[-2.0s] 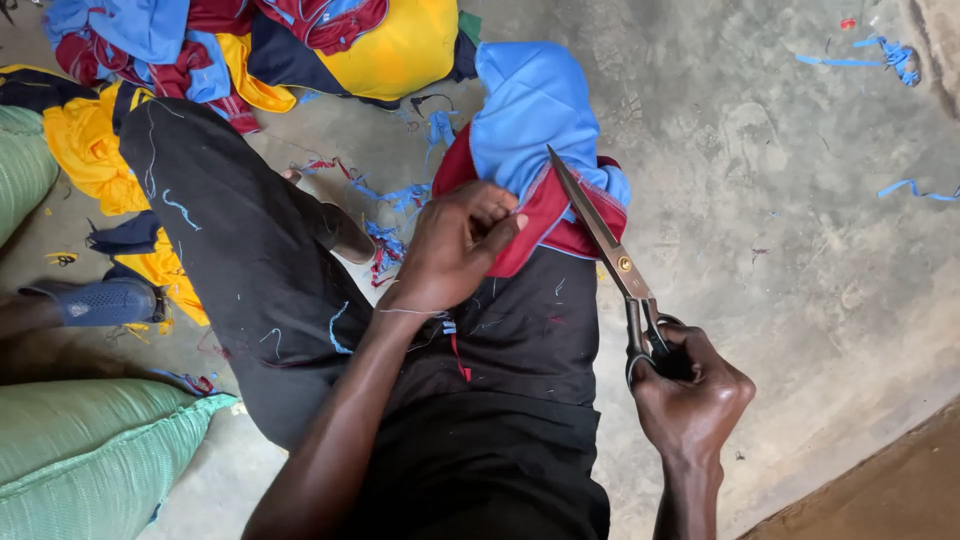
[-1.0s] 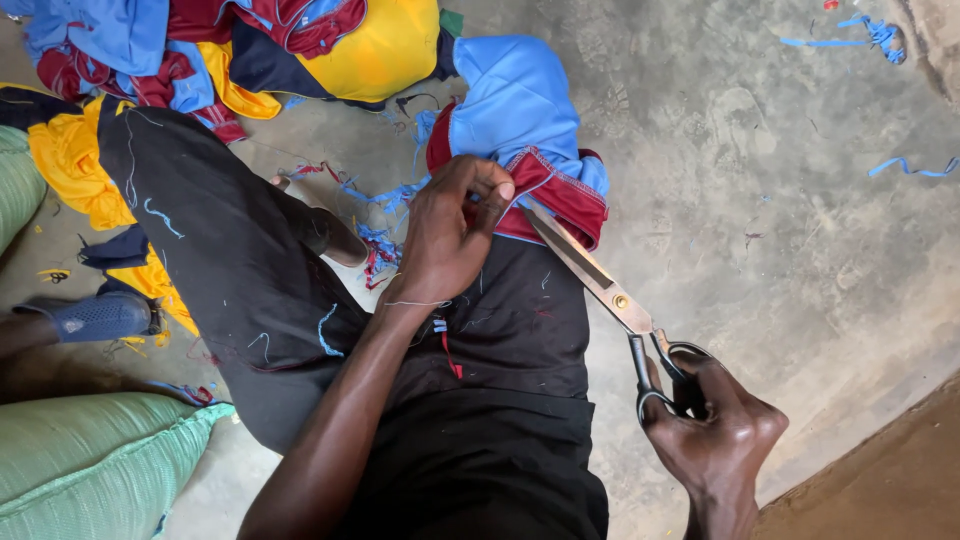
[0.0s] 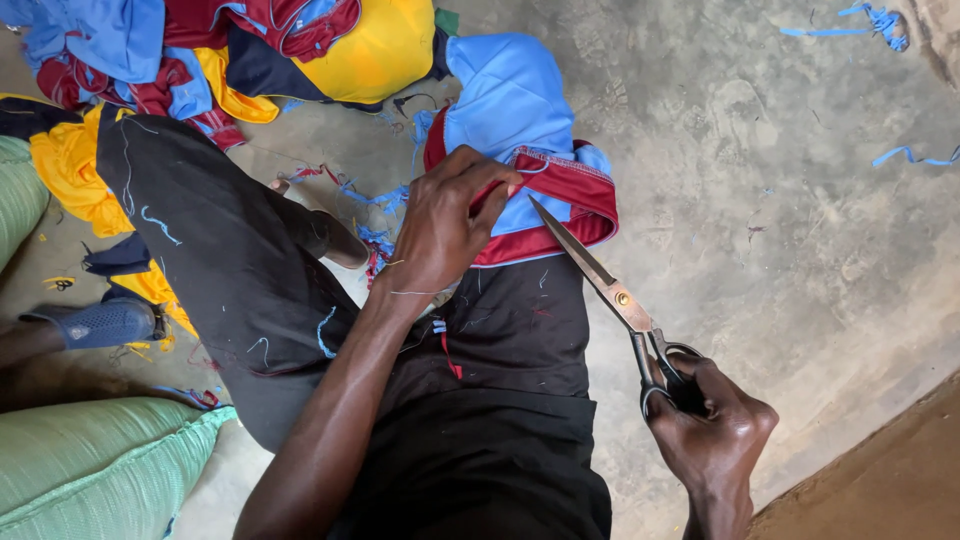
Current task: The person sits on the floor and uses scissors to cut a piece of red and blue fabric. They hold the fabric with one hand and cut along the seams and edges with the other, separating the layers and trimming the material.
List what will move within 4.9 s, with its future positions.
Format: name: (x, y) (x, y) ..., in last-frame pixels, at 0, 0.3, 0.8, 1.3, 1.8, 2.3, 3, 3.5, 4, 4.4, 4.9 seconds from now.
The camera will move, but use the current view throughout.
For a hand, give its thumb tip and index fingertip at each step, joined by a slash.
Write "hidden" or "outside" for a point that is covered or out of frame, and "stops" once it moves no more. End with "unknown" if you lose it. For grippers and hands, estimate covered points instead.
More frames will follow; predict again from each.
large tailor's scissors with black handles: (621, 299) (622, 300) (592, 277) (624, 268) (673, 282) (670, 284) (672, 289) (651, 281) (640, 267) (611, 253) (720, 183)
red and light blue garment: (521, 150) (520, 150) (519, 149) (512, 150) (519, 163) (526, 164) (522, 156) (511, 168) (526, 177) (524, 177) (534, 176)
left hand: (503, 193)/(516, 179) (497, 185)/(503, 173) (493, 193)/(495, 181) (541, 232)/(554, 206) (501, 239)/(518, 226) (525, 245)/(535, 232) (576, 234)/(599, 180) (610, 292)/(616, 263) (421, 215)/(401, 185) (487, 287)/(494, 278) (541, 317)/(536, 311)
right hand: (665, 393)/(675, 360) (666, 394)/(677, 356) (623, 342)/(637, 330) (642, 363)/(652, 332) (676, 356)/(695, 346) (678, 369)/(692, 343) (678, 371)/(691, 348) (655, 357)/(674, 345) (624, 349)/(640, 346) (592, 329)/(613, 332) (658, 304)/(677, 293)

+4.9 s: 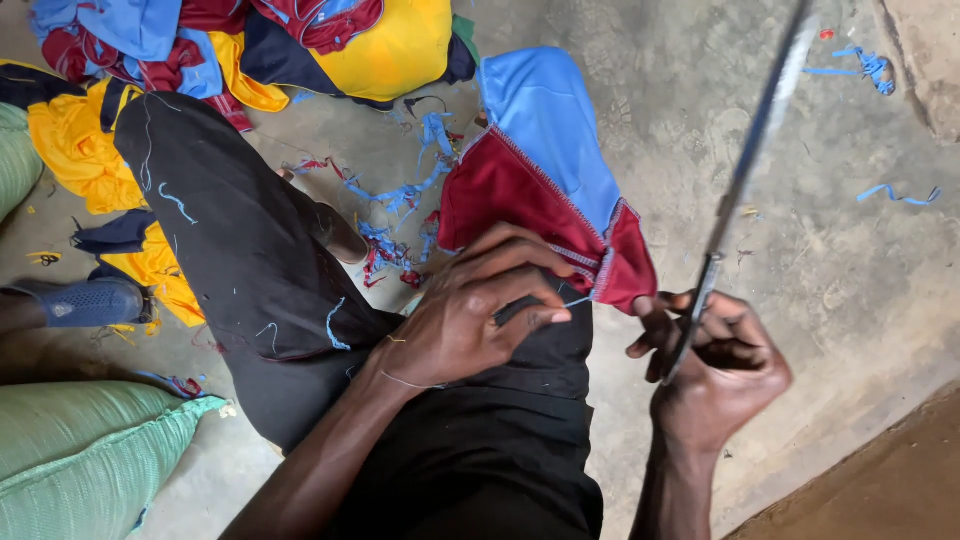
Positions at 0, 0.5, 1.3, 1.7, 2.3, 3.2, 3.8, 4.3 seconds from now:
large tailor's scissors with black handles: (732, 202) (657, 250) (609, 283) (641, 289) (647, 293) (638, 289) (610, 299) (557, 308)
red and light blue garment: (546, 183) (533, 154) (542, 146) (553, 144) (552, 148) (535, 158) (511, 164) (520, 136)
left hand: (554, 320)/(550, 313) (562, 167)/(567, 158) (578, 197)/(569, 167) (625, 159)/(603, 163) (562, 141)/(549, 130) (451, 241)/(440, 238) (388, 171)/(404, 157) (428, 164)/(379, 142)
right hand: (664, 315)/(684, 305) (638, 356)/(627, 351) (604, 358)/(592, 368) (624, 366)/(611, 373) (628, 360)/(617, 369) (612, 386)/(601, 380) (612, 403)/(589, 394) (517, 397)/(573, 377)

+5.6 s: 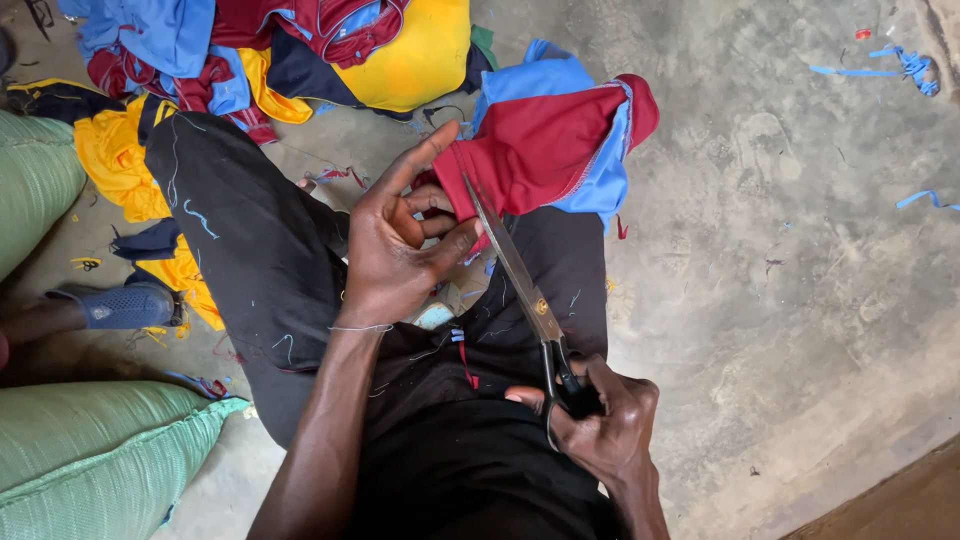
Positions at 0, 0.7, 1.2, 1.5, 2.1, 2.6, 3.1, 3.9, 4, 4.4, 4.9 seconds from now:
large tailor's scissors with black handles: (540, 307) (543, 307) (542, 303) (546, 305) (541, 310) (550, 306) (552, 314) (561, 310) (560, 313) (566, 310) (578, 312)
red and light blue garment: (546, 143) (551, 143) (553, 145) (554, 145) (550, 148) (554, 146) (554, 147) (564, 148) stops
left hand: (480, 238)/(450, 128) (486, 227)/(463, 126) (493, 242)/(468, 128) (502, 272)/(470, 128) (468, 202)/(465, 141) (491, 241)/(470, 124) (491, 243)/(473, 140) (521, 244)/(509, 149) (496, 213)/(497, 151) (518, 242)/(507, 144) (513, 215)/(511, 164)
right hand: (524, 391)/(570, 391) (514, 387)/(575, 400) (522, 385)/(567, 390) (514, 388)/(574, 396) (530, 380)/(566, 395) (545, 385)/(580, 391) (531, 385)/(582, 388) (542, 380)/(583, 395) (549, 385)/(582, 397) (544, 382)/(584, 397) (558, 377)/(599, 374)

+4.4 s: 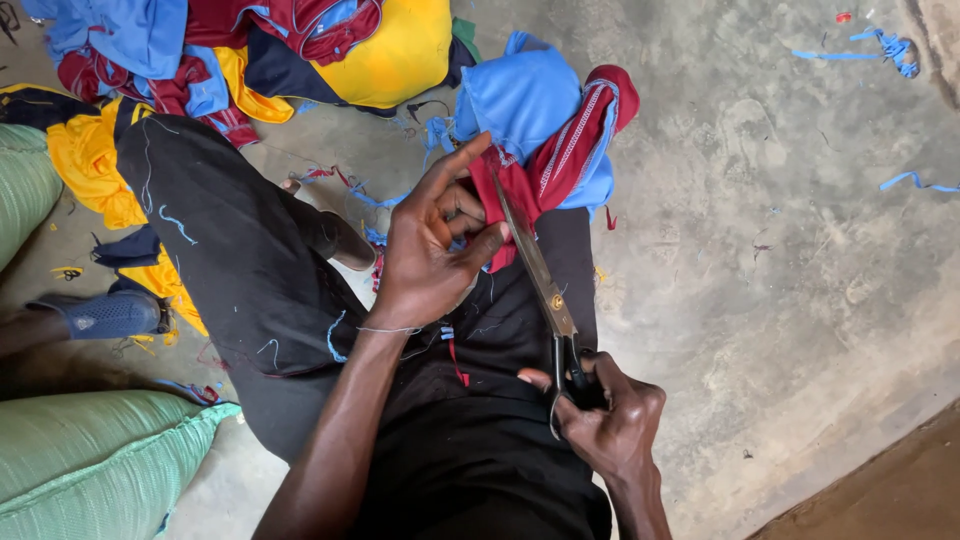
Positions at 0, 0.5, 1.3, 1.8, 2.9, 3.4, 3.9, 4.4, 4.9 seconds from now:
large tailor's scissors with black handles: (557, 303) (568, 305) (576, 305) (583, 304) (582, 312) (580, 306) (547, 339) (583, 291) (572, 312)
left hand: (504, 237)/(489, 138) (498, 209)/(494, 159) (516, 233)/(513, 169) (506, 224)/(500, 166) (465, 197)/(462, 187) (492, 218)/(489, 209) (459, 206)/(455, 154) (477, 221)/(479, 191) (447, 216)/(449, 167)
right hand: (536, 376)/(577, 389) (550, 370)/(591, 366) (550, 365)/(599, 363) (567, 366)/(597, 363) (597, 386)/(629, 362) (593, 368)/(622, 357) (585, 420)/(595, 383) (590, 377)/(603, 356) (588, 389)/(611, 364)

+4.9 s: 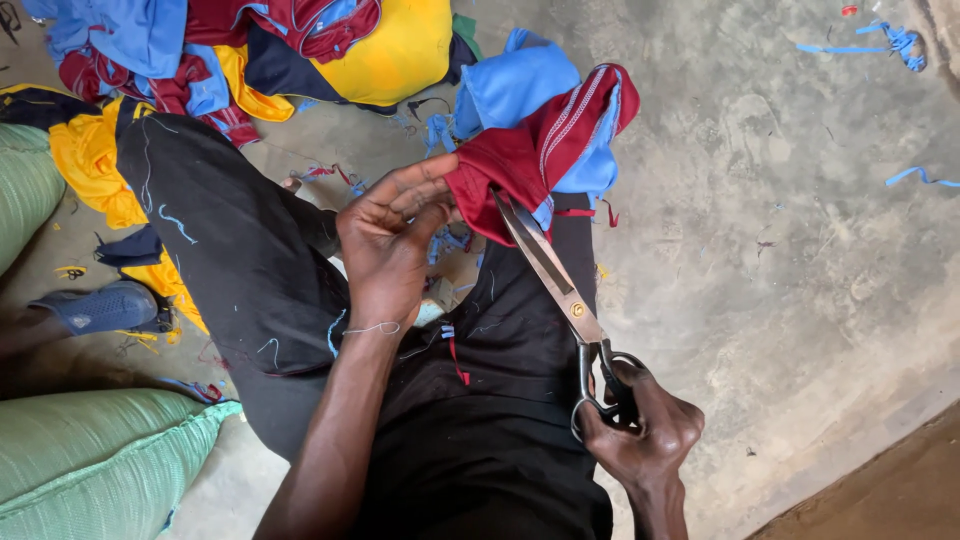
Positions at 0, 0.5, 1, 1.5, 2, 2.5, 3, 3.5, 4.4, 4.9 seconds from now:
large tailor's scissors with black handles: (576, 310) (572, 310) (567, 309) (567, 311) (558, 308) (624, 337) (632, 305) (619, 288) (618, 243) (692, 298)
red and light blue garment: (543, 138) (547, 138) (543, 137) (543, 135) (538, 145) (461, 144) (527, 155) (533, 160) (543, 167) (489, 136)
left hand: (448, 215)/(450, 165) (466, 197)/(461, 163) (471, 202)/(461, 172) (478, 199)/(465, 171) (453, 220)/(447, 202) (206, 157)/(201, 163) (332, 157)/(337, 98) (504, 115)/(512, 107) (523, 111)/(527, 74) (584, 175)/(588, 187)
right hand: (592, 388)/(616, 363) (589, 369)/(614, 362) (575, 378)/(602, 361) (580, 373)/(603, 365) (580, 381)/(597, 357) (629, 412)/(656, 390) (631, 390)/(654, 364) (620, 368)/(647, 341) (622, 334)/(640, 310) (661, 356)/(676, 360)

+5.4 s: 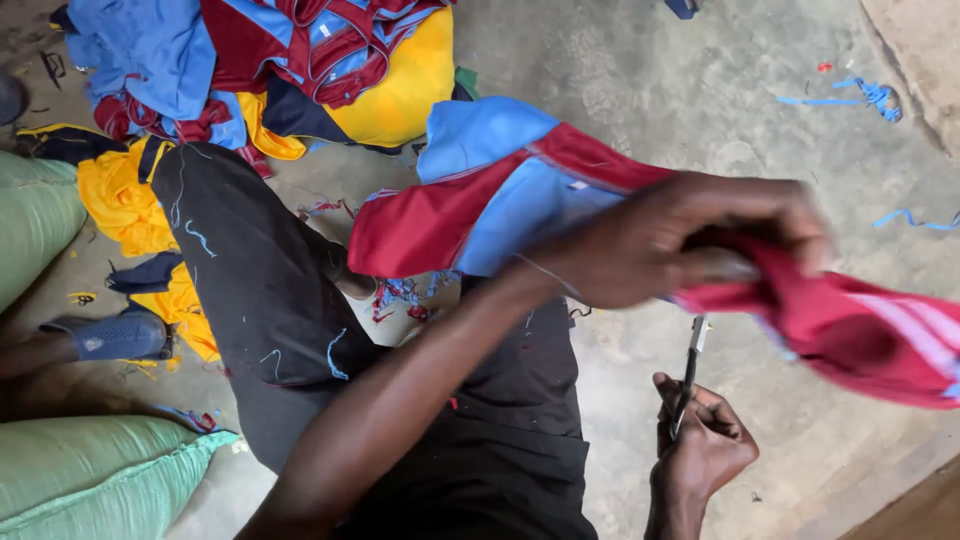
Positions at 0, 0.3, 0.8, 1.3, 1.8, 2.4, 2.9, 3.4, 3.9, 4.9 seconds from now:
large tailor's scissors with black handles: (694, 342) (683, 327) (656, 305) (638, 320) (625, 342) (608, 325) (628, 336) (639, 331) (696, 331) (573, 327)
red and light blue garment: (585, 202) (520, 197) (517, 196) (503, 158) (503, 156) (506, 154) (509, 154) (506, 160) (506, 160) (503, 167)
left hand: (756, 284)/(798, 268) (431, 190)/(430, 161) (464, 246)/(475, 250) (475, 207)/(482, 187) (532, 210)/(535, 206) (539, 208)/(543, 199) (529, 232)/(542, 237) (573, 213)/(572, 198) (649, 389)/(657, 385) (472, 244)/(466, 183)
right hand: (676, 397)/(681, 396) (666, 397)/(667, 391) (630, 371)/(642, 377) (614, 381)/(627, 386) (618, 419)/(642, 404) (618, 407)/(626, 379) (626, 415)/(642, 401) (623, 406)/(643, 396) (663, 394)/(684, 401) (565, 404)/(594, 396)

